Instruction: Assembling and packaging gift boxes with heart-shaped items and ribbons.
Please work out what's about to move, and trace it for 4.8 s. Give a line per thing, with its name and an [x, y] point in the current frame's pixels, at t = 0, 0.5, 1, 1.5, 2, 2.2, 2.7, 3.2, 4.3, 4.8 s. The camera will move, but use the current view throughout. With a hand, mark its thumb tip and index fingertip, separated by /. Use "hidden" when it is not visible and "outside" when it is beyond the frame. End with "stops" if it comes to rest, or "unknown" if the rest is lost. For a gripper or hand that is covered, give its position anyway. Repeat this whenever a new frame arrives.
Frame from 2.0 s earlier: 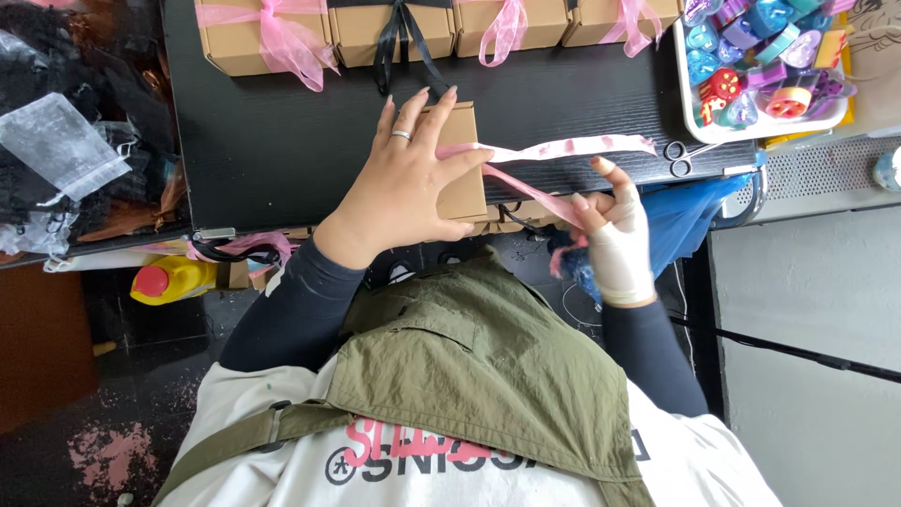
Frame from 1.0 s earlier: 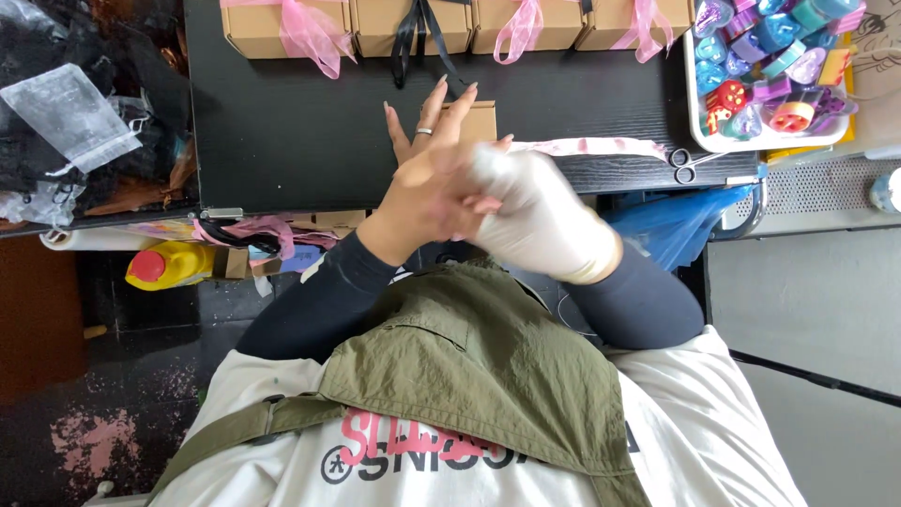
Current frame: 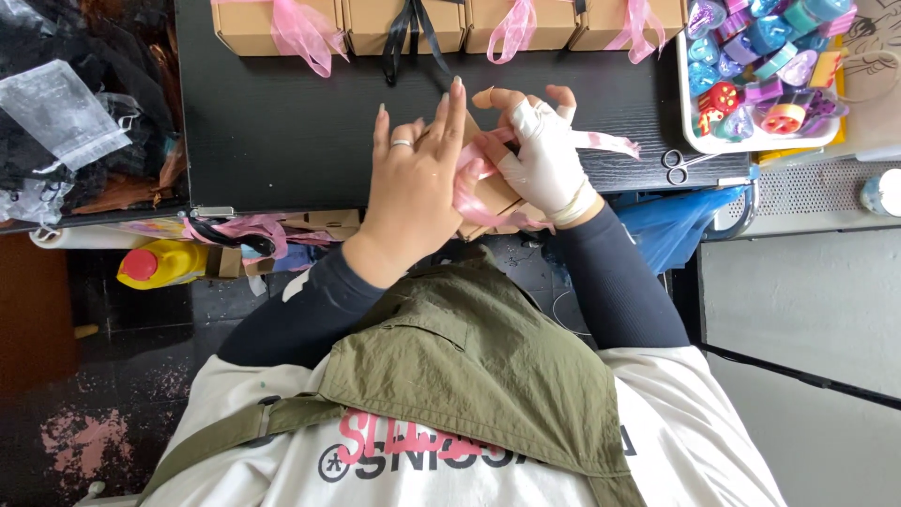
small brown cardboard gift box: [479, 176] [493, 176] [493, 174] [490, 175] [498, 176] [500, 175] [504, 181] [520, 192] [657, 150] [531, 166]
pink satin ribbon: [476, 169] [484, 176] [484, 178] [484, 183] [484, 178] [486, 177] [488, 180] [510, 193] [612, 178] [536, 183]
left hand: [472, 167]/[454, 87] [455, 184]/[463, 129] [455, 182]/[469, 130] [463, 183]/[469, 137] [473, 174]/[468, 129] [475, 174]/[470, 128] [473, 173]/[474, 127] [451, 176]/[459, 127] [492, 257]/[501, 260] [442, 192]/[465, 173]
right hand: [481, 142]/[483, 98] [547, 173]/[550, 134] [502, 184]/[507, 126] [522, 181]/[526, 150] [541, 205]/[554, 175] [553, 192]/[558, 173] [531, 196]/[575, 164] [560, 196]/[597, 150] [608, 172]/[558, 125] [588, 188]/[587, 133]

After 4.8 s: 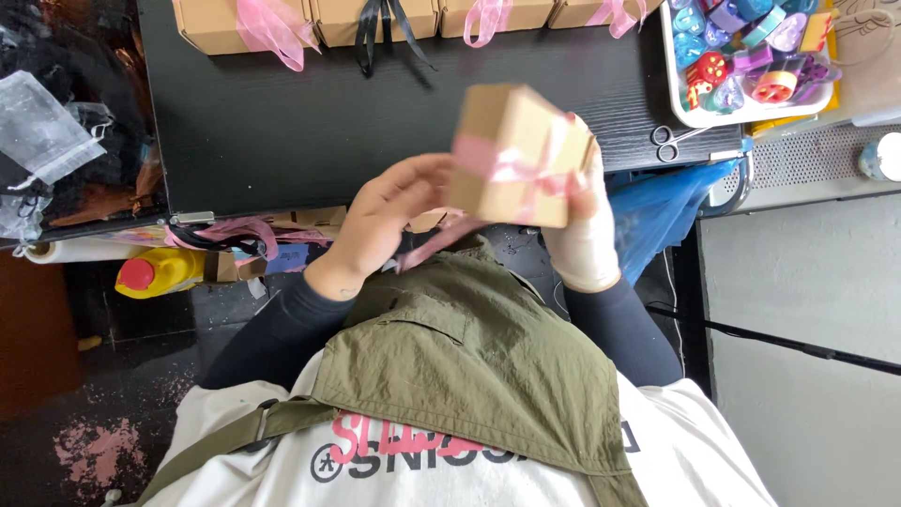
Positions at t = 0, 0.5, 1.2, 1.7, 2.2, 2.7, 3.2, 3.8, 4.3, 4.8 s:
small brown cardboard gift box: [518, 155] [468, 169] [438, 131] [438, 136] stops
pink satin ribbon: [524, 172] [460, 181] [429, 130] [494, 135] [513, 140] [522, 152] [522, 149] [516, 138] [516, 149] [519, 157]
left hand: [427, 186]/[450, 165] [426, 175]/[431, 158] [402, 121]/[383, 86] [490, 145]/[491, 81] [500, 153]/[498, 93] stops
right hand: [576, 174]/[574, 118] [512, 180]/[548, 96] [493, 127]/[505, 84] [523, 158]/[517, 119] [545, 191]/[528, 140] [552, 209]/[546, 145] [531, 187]/[603, 128] [591, 177]/[633, 129] [582, 191]/[606, 186] [603, 198]/[660, 195]

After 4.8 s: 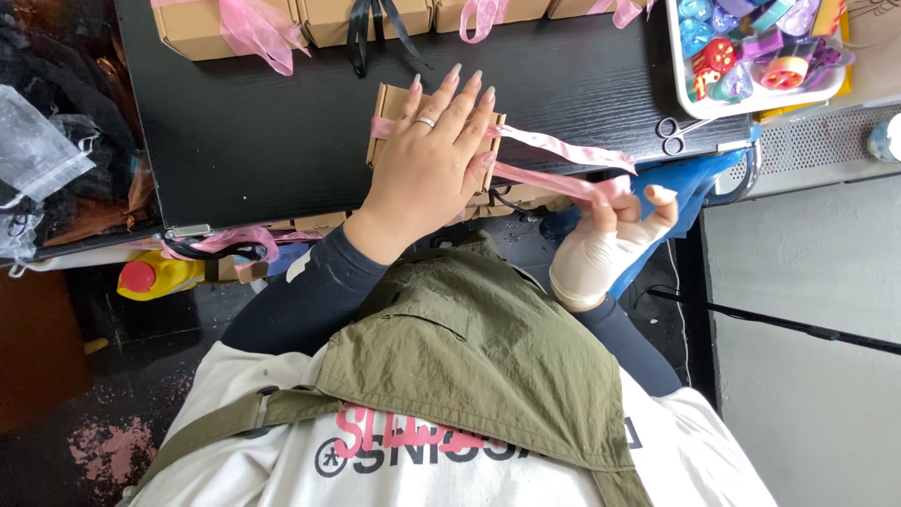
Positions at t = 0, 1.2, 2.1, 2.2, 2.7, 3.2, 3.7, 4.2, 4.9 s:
small brown cardboard gift box: [432, 138] [432, 136] [440, 157] [442, 158] [444, 171] [431, 165] [444, 166] [458, 160] [458, 160]
pink satin ribbon: [510, 155] [458, 157] [446, 157] [439, 153] [430, 153] [425, 155] [430, 147] [454, 149] [454, 147]
left hand: [490, 152]/[490, 93] [487, 136]/[490, 79] [469, 141]/[465, 78] [453, 141]/[465, 77] [442, 136]/[457, 97] [340, 75]/[268, 39] [445, 174]/[425, 156] [447, 155]/[446, 137] [447, 159]/[437, 153]
right hand: [596, 194]/[655, 189] [484, 170]/[480, 169] [494, 145]/[522, 109] [492, 155]/[514, 121] [475, 211]/[440, 200] [478, 201]/[452, 190] [498, 177]/[483, 174] [494, 64]/[468, 46] [460, 178]/[467, 160]

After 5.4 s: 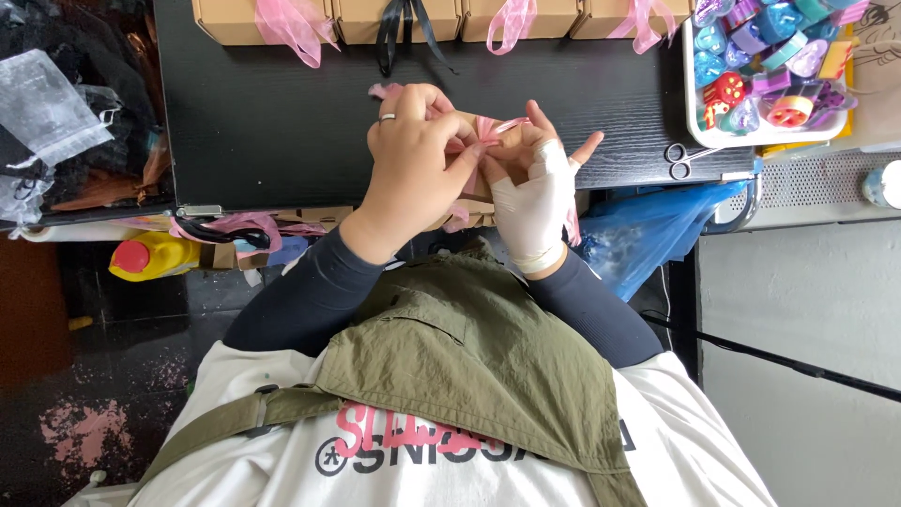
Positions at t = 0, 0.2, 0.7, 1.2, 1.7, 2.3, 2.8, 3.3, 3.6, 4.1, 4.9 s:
pink satin ribbon: [481, 141] [482, 137] [478, 143] [478, 133] [473, 133] [475, 140] [460, 143] [471, 152] [471, 162] [464, 168] [460, 171]
left hand: [482, 152]/[468, 149] [478, 149]/[464, 145] [477, 147]/[465, 145] [469, 140]/[457, 142] [471, 139]/[458, 140] [467, 136]/[458, 131] [455, 115]/[421, 95] [434, 180]/[409, 182] [421, 167]/[399, 178] [410, 193]/[397, 193] [444, 216]/[434, 214]
right hand: [486, 156]/[505, 142] [487, 158]/[507, 136] [476, 165]/[490, 145] [508, 182]/[526, 143] [477, 152]/[497, 131] [545, 153]/[559, 106] [477, 193]/[513, 140] [510, 158]/[519, 137] [528, 160]/[516, 150] [507, 181]/[498, 177] [489, 194]/[479, 179]

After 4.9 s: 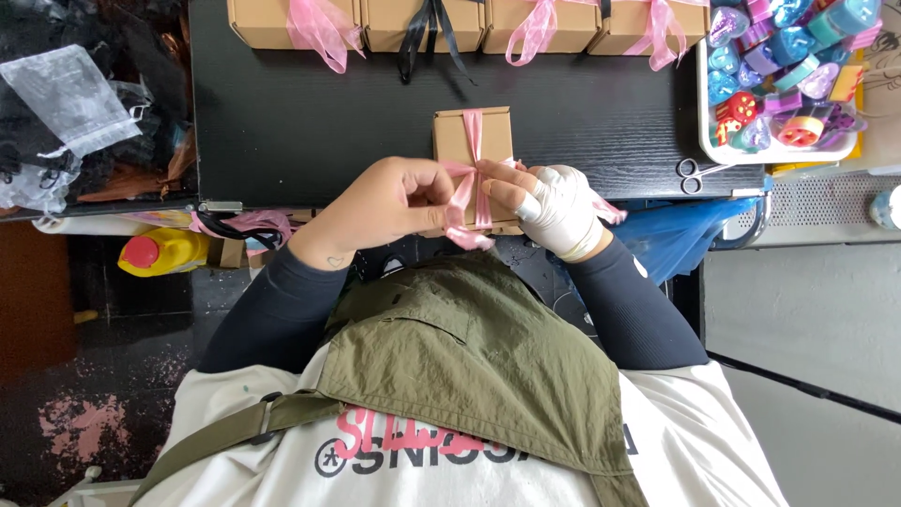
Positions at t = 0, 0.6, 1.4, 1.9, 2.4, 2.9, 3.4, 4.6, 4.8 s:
pink satin ribbon: [474, 173] [474, 175] [483, 167] [482, 170] [489, 172] [488, 176] [490, 174] [492, 176] [497, 173]
left hand: [458, 217]/[447, 214] [453, 218]/[449, 217] [486, 169]/[479, 158] [483, 169]/[457, 168] [481, 171]/[466, 154] [482, 179]/[474, 148] [485, 181]/[479, 148] [485, 177]/[483, 150] [489, 186]/[494, 152]
right hand: [501, 198]/[493, 182] [503, 194]/[497, 186] [511, 182]/[505, 181] [524, 174]/[519, 169] [549, 185]/[535, 167] [554, 171]/[539, 156] [540, 194]/[518, 151] [549, 179]/[533, 139] [565, 126]/[553, 92]

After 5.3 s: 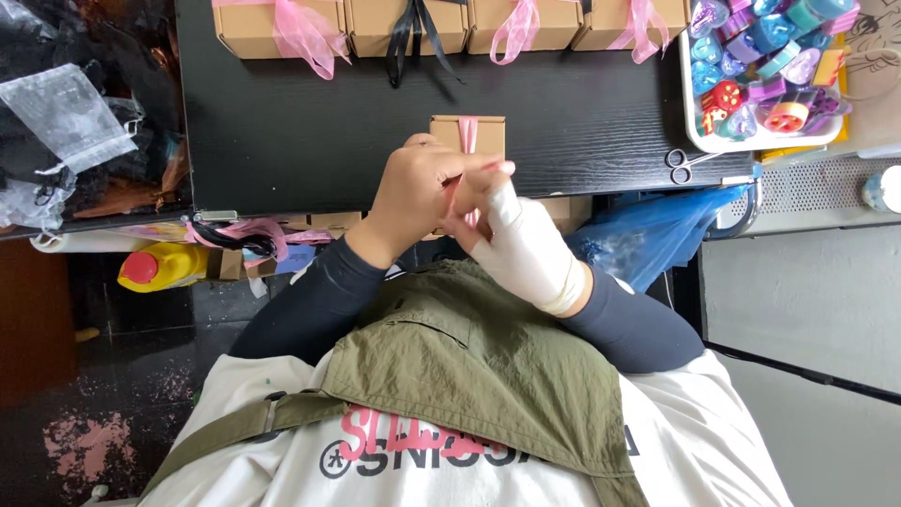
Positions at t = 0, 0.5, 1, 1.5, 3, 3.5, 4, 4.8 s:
small brown cardboard gift box: [467, 162] [474, 182] [477, 183] [474, 183] [551, 137] outside outside [629, 17]
pink satin ribbon: [465, 169] [489, 186] [491, 182] [490, 181] [535, 139] outside outside [688, 33]
left hand: [481, 183]/[497, 166] [489, 182]/[494, 184] [493, 179]/[498, 172] [488, 185]/[480, 139] [380, 143]/[380, 140] [384, 148]/[382, 148] [387, 151]/[385, 151] [395, 150]/[391, 150]
right hand: [451, 222]/[472, 172] [517, 182]/[545, 158] [492, 177]/[534, 155] [506, 170]/[534, 154] [554, 177]/[554, 112] [639, 28]/outside unknown

